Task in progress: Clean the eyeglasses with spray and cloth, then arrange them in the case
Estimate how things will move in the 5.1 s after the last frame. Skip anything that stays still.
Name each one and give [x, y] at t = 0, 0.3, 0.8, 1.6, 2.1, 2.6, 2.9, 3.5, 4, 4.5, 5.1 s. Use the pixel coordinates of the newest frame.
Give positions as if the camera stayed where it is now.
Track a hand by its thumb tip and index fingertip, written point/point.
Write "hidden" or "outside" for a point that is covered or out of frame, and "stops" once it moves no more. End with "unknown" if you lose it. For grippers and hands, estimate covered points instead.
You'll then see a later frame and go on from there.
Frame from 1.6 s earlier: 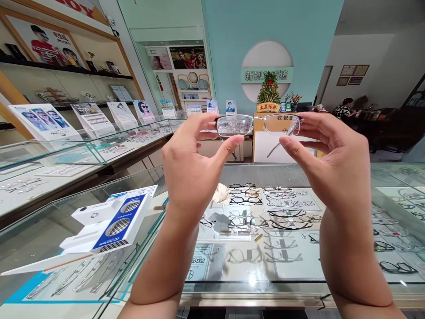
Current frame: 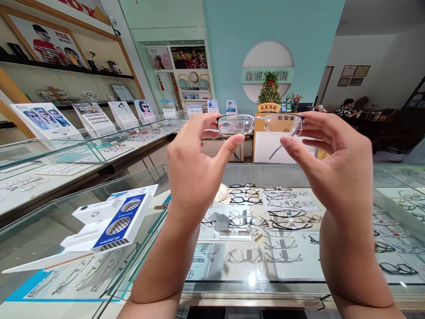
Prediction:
half-rim eyeglasses: [259, 124] [259, 124] [259, 124] [256, 122] [260, 115] [253, 115] [253, 118] [256, 119] [250, 116] [256, 120] [256, 122]
left hand: [249, 137]/[226, 120] [247, 135]/[226, 119] [248, 137]/[226, 119] [247, 136]/[223, 110] [245, 134]/[223, 107] [244, 130]/[221, 106] [247, 133]/[210, 97] [247, 133]/[217, 108] [236, 129]/[214, 109] [244, 137]/[211, 106] [246, 138]/[214, 105]
right hand: [283, 140]/[294, 118] [283, 139]/[293, 116] [282, 140]/[293, 118] [279, 137]/[285, 116] [284, 131]/[296, 102] [277, 134]/[292, 100] [285, 125]/[286, 108] [305, 114]/[292, 114] [307, 114]/[288, 115] [299, 116]/[291, 117] [302, 115]/[300, 124]

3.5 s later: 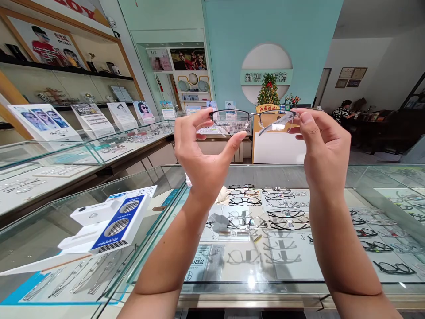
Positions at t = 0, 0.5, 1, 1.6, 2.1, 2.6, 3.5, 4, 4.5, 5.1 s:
half-rim eyeglasses: [254, 121] [248, 117] [254, 121] [254, 122] [258, 123] [256, 124] [267, 118] [263, 125] [251, 201] [247, 205]
left hand: [245, 134]/[215, 109] [235, 129]/[213, 110] [242, 137]/[210, 107] [244, 138]/[212, 106] [248, 139]/[219, 108] [248, 135]/[213, 102] [245, 125]/[255, 142] [248, 148]/[250, 156] [223, 197]/[225, 200] [239, 194]/[240, 197]
right hand: [302, 115]/[289, 115] [303, 115]/[285, 116] [296, 117]/[288, 118] [298, 116]/[297, 125] [301, 115]/[299, 117] [296, 115]/[291, 125] [263, 142]/[262, 140] [269, 149]/[265, 148] [250, 206]/[250, 209] [251, 214]/[249, 218]

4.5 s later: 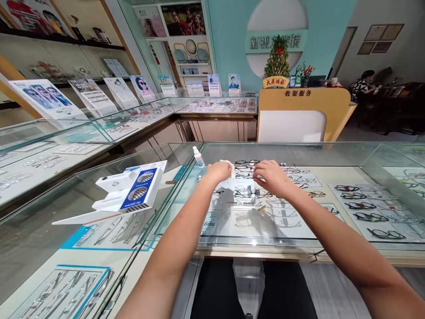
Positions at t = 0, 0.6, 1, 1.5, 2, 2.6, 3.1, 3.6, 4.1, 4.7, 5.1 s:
half-rim eyeglasses: [256, 175] [252, 178] [251, 175] [249, 169] stops
round black-framed eyeglasses: [244, 174] [245, 169] [251, 173] [258, 157] [260, 155] [260, 154] [259, 153] [263, 154] [257, 150] [265, 155] [268, 154]
left hand: [229, 172]/[230, 175] [244, 169]/[245, 172] [250, 175]/[250, 176] [253, 162]/[252, 165] [259, 160]/[256, 159] [259, 161]/[258, 157] [258, 160]/[256, 158] [262, 164]/[259, 161] [257, 158]/[254, 156] [262, 164]/[249, 158] [241, 152]/[236, 149]
right hand: [255, 179]/[255, 182] [255, 187]/[254, 190] [251, 181]/[259, 186] [273, 147]/[286, 163] [257, 163]/[259, 168] [261, 158]/[262, 163] [277, 148]/[285, 140] [270, 157]/[279, 141] [276, 162]/[275, 141] [260, 159]/[256, 162] [263, 155]/[260, 159]

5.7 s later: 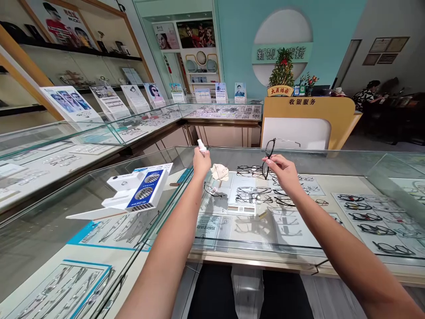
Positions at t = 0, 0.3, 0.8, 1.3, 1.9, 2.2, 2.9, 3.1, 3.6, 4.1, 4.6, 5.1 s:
round black-framed eyeglasses: [268, 158] [266, 158] [261, 163] [262, 161] [265, 158] [269, 155] stops
small white spray bottle: [203, 149] [231, 156] [242, 163] [242, 160] [250, 170] [229, 165] [200, 160] [200, 158] [202, 161] stops
cream cleaning cloth: [220, 172] [220, 172] [220, 172] [220, 172] [220, 172] [220, 172] [220, 172] [220, 172] [223, 171] [253, 161] stops
left hand: [208, 153]/[206, 151] [229, 145]/[235, 155] [246, 154]/[246, 167] [248, 156]/[245, 165] [263, 170]/[253, 174] unknown
right hand: [265, 160]/[265, 166] [265, 160]/[263, 165] [262, 162]/[257, 170] [263, 161]/[258, 167] [268, 159]/[261, 164] [273, 155]/[265, 159] stops

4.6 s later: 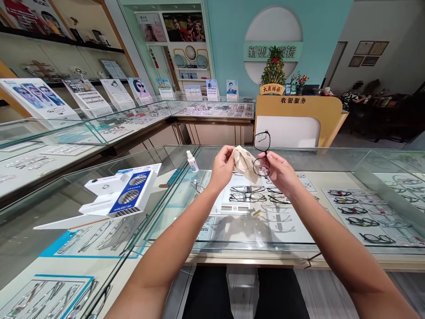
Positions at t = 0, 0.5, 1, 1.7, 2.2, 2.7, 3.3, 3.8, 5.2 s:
round black-framed eyeglasses: [262, 153] [263, 153] [258, 158] [271, 149] [267, 150] [265, 153] [263, 154] stops
cream cleaning cloth: [245, 164] [247, 161] [245, 163] [254, 167] [251, 176] [255, 168] [256, 170] [254, 174] [257, 175]
left hand: [240, 151]/[237, 154] [244, 164]/[241, 157] [249, 156]/[240, 158] [253, 162]/[245, 166] [247, 158]/[244, 166] [250, 156]/[245, 164] [264, 165]/[253, 165] [259, 160]/[255, 164] [263, 169]/[263, 163]
right hand: [266, 154]/[262, 159] [267, 152]/[260, 156] [261, 157]/[256, 163] [274, 148]/[269, 151] [272, 150]/[267, 153] [265, 154]/[259, 157] stops

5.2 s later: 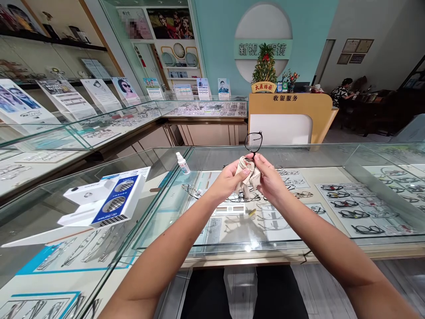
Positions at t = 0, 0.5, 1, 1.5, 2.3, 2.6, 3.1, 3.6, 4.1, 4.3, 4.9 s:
round black-framed eyeglasses: [252, 154] [250, 158] [247, 165] [247, 169] [247, 170] [243, 176] [247, 171] [241, 176] [251, 163] [252, 163] [257, 165]
cream cleaning cloth: [247, 175] [242, 180] [234, 163] [234, 166] [234, 167] [233, 171] [236, 168] [231, 172] [215, 161] [209, 161] [201, 170]
left hand: [254, 169]/[254, 162] [244, 158]/[249, 162] [230, 149]/[237, 157] [243, 164]/[240, 161] [241, 166]/[239, 162] [244, 159]/[238, 165] [240, 162]/[238, 164] [234, 152]/[233, 167] [219, 147]/[215, 147] [212, 149]/[203, 141] [246, 170]/[233, 140]
right hand: [254, 155]/[249, 157] [249, 159]/[243, 164] [249, 162]/[244, 170] [247, 166]/[243, 174] [246, 166]/[243, 176] [242, 172]/[239, 181] [247, 165]/[245, 175] [240, 173]/[235, 180] [253, 159]/[248, 166] [255, 159]/[250, 166] [256, 162]/[254, 171]

